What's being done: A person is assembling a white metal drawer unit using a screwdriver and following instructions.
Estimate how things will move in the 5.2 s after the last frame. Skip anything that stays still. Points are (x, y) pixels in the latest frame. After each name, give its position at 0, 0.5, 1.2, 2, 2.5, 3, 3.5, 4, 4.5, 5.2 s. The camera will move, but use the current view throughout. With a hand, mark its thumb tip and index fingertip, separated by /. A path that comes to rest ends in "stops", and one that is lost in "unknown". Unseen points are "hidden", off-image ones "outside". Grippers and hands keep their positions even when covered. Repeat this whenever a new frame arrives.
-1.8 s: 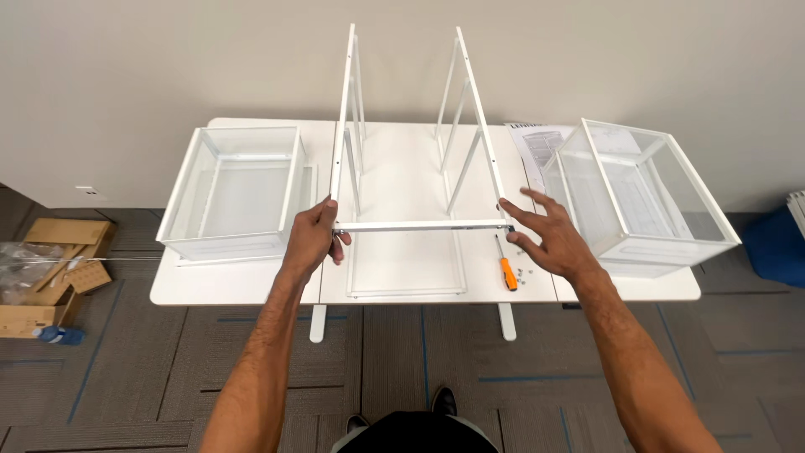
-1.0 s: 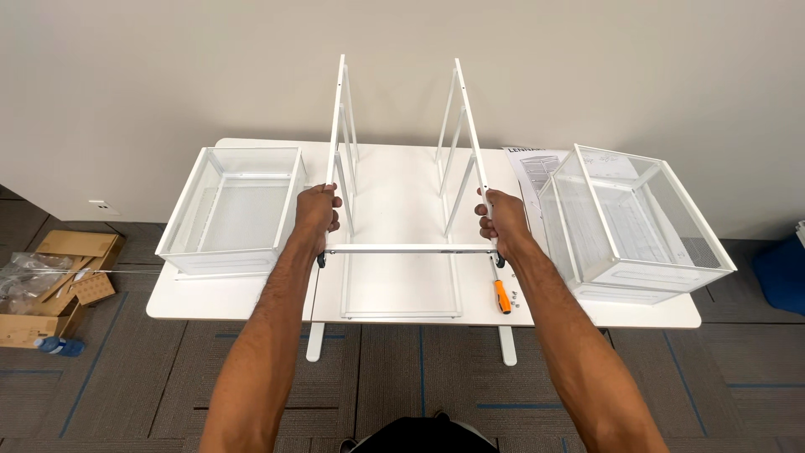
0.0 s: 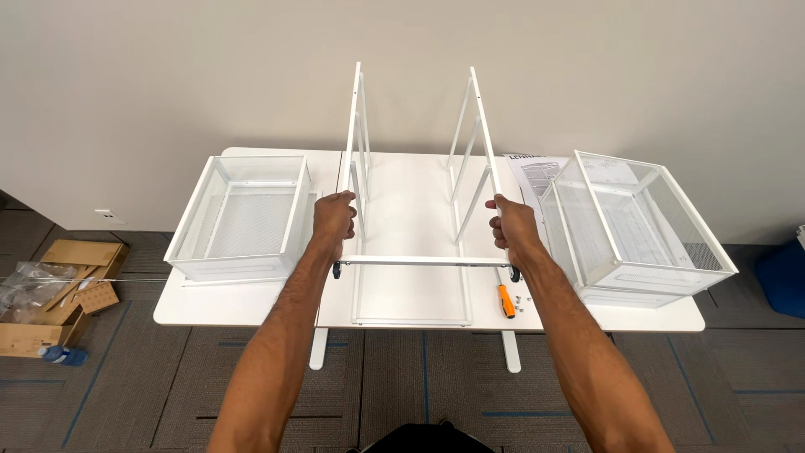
white mesh drawer: (635, 221) (635, 221) (635, 221) (635, 221) (635, 221) (635, 221) (645, 220) (634, 220) (596, 201) (545, 207)
white mesh drawer: (610, 262) (610, 262) (610, 262) (610, 262) (610, 262) (610, 262) (610, 262) (610, 262) (610, 262) (597, 232)
left hand: (347, 197)/(351, 199) (347, 198)/(354, 201) (332, 208)/(340, 214) (327, 437)/(329, 440) (388, 392)/(394, 395) (465, 345)/(466, 351) (617, 268)/(578, 265) (622, 257)/(584, 238) (568, 248)/(543, 222) (511, 262)/(497, 242)
right hand: (500, 197)/(488, 207) (502, 205)/(490, 210) (529, 208)/(515, 214) (524, 437)/(515, 443) (498, 364)/(489, 369) (603, 345)/(597, 338) (768, 262)/(763, 267) (714, 253)/(715, 257) (682, 223)/(673, 226) (652, 248)/(666, 241)

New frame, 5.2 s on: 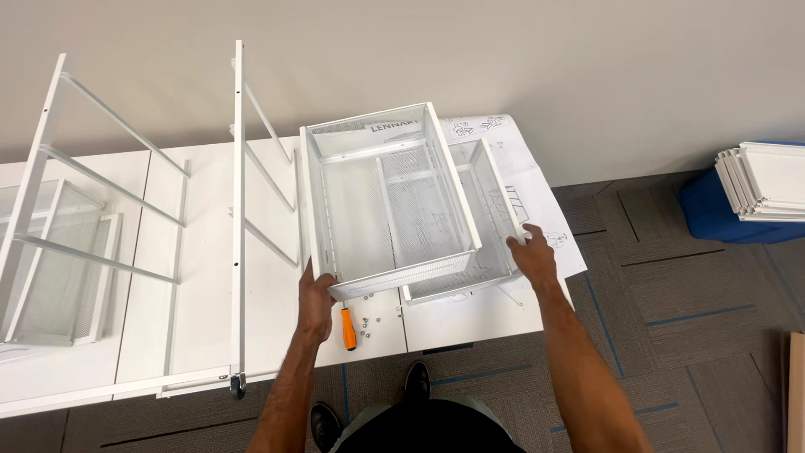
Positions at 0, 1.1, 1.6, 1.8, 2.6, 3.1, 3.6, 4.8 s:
white mesh drawer: (387, 201) (382, 202) (380, 183) (380, 182) (377, 194) (376, 197) (371, 191) (368, 185)
white mesh drawer: (455, 220) (451, 218) (481, 204) (510, 207) (528, 230) (527, 218) (515, 185) (490, 164)
left hand: (335, 285)/(327, 255) (341, 271)/(318, 251) (318, 279)/(311, 245) (319, 276)/(312, 239) (326, 264)/(311, 237) (324, 257)/(310, 233) (308, 228)/(301, 234) (407, 296)/(408, 290)
right hand: (510, 238)/(530, 224) (510, 238)/(514, 234) (541, 234)/(539, 235) (575, 245)/(573, 247) (587, 275)/(588, 279) (584, 261)/(587, 266) (569, 225)/(569, 231) (546, 193)/(554, 195)

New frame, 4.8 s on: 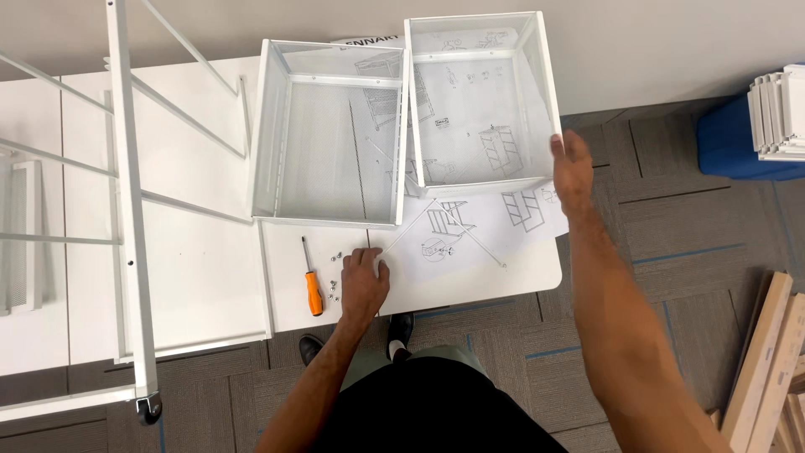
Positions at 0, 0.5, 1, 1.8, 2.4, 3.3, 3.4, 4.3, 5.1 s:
white mesh drawer: (482, 103) (485, 105) (485, 105) (485, 102) (484, 105) (484, 103) (484, 102) (478, 120) (457, 119)
white X-shaped cross brace: (434, 204) (434, 204) (439, 210) (443, 208) (447, 224) (457, 244) (459, 246) (471, 312) outside
left hand: (379, 261)/(381, 254) (386, 254)/(383, 253) (430, 192)/(432, 170) (433, 189)/(427, 179) (431, 189)/(428, 179) (429, 184)/(429, 175) (429, 183)/(429, 175) (406, 213)/(410, 184) outside
right hand: (547, 143)/(558, 143) (479, 248)/(481, 240) (461, 245)/(459, 230) (423, 249)/(422, 236) (464, 258)/(462, 239) (482, 273)/(479, 266) (483, 276)/(480, 268) (499, 339)/(495, 329) outside

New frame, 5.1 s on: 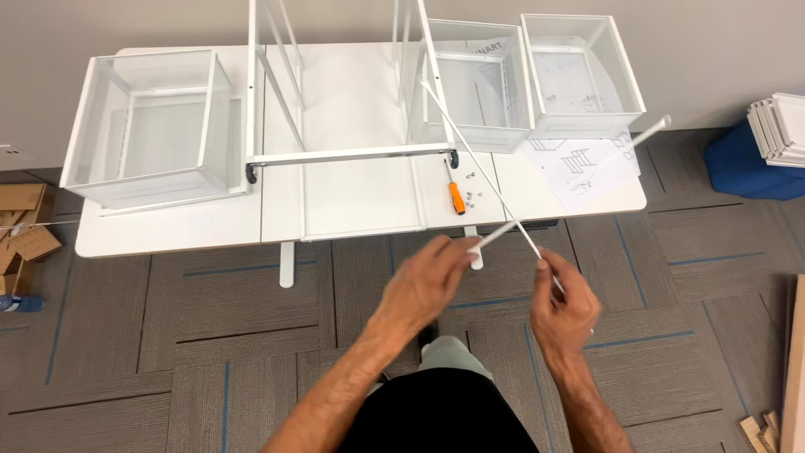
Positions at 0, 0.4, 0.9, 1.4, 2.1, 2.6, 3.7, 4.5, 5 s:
white X-shaped cross brace: (516, 221) (382, 80) (346, 26) (343, 19) (334, 10) (334, 18) stops
orange-handled screwdriver: (454, 193) (454, 193) (454, 193) (454, 193) (454, 193) (454, 193) (443, 189) (534, 228) (475, 245)
small silver screw: hidden hidden hidden hidden hidden hidden hidden (457, 184) (436, 215)
left hand: (473, 263)/(479, 248) (348, 128)/(350, 110) (318, 46)/(320, 41) (313, 44)/(318, 37) (305, 41)/(302, 25) (377, 195)/(385, 182) (426, 204)/(423, 201) (459, 182)/(457, 183) (430, 213)/(431, 209)
right hand: (546, 263)/(541, 259) (441, 140)/(434, 126) (402, 58)/(394, 52) (392, 51)/(389, 46) (411, 18)/(406, 21) (500, 135)/(493, 130) (449, 198)/(452, 187) (534, 228)/(537, 225) (476, 248)/(474, 235)

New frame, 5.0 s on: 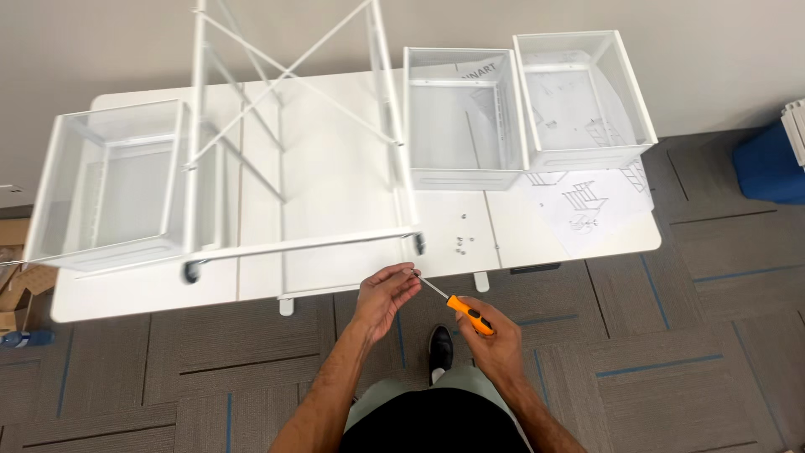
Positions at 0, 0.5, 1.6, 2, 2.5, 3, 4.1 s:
orange-handled screwdriver: (460, 308) (350, 391) (349, 329) (376, 298) (468, 236) (487, 202) (495, 149)
small silver screw: (416, 273) (303, 345) (291, 291) (327, 256) (419, 189) (443, 156) (427, 152)
left hand: (409, 272)/(412, 265) (296, 343)/(310, 337) (291, 305)/(306, 287) (316, 285)/(320, 254) (325, 142)/(324, 136) (360, 109)/(352, 114) (371, 121)/(366, 119)
right hand: (459, 318)/(458, 300) (352, 393)/(350, 378) (369, 335)/(362, 326) (393, 302)/(377, 293) (481, 249)/(478, 235) (505, 212)/(496, 201) (541, 138)/(516, 140)

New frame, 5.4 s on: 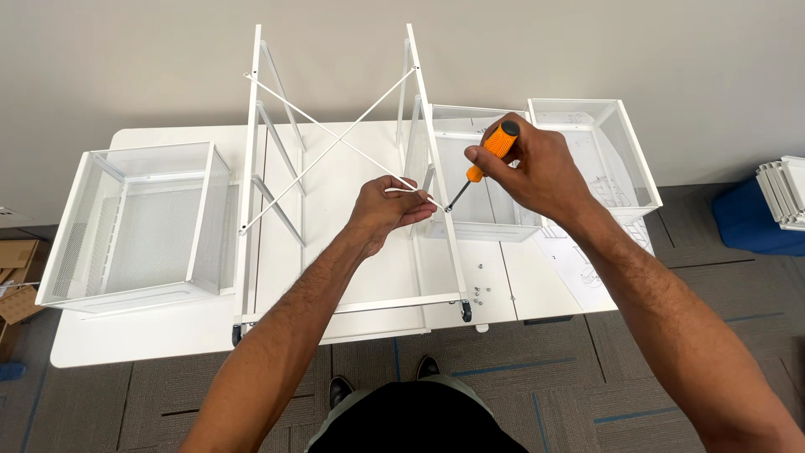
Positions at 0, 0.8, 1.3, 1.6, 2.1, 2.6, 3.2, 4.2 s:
orange-handled screwdriver: (484, 161) (472, 168) (467, 168) (473, 169) (466, 170) (468, 171) (479, 170) (467, 170)
right hand: (472, 152)/(486, 142) (481, 163)/(466, 147) (447, 136)/(445, 128) (483, 159)/(482, 145) (464, 141)/(452, 152) (457, 147)/(484, 153) (488, 153)/(468, 149) (459, 142)/(444, 133)

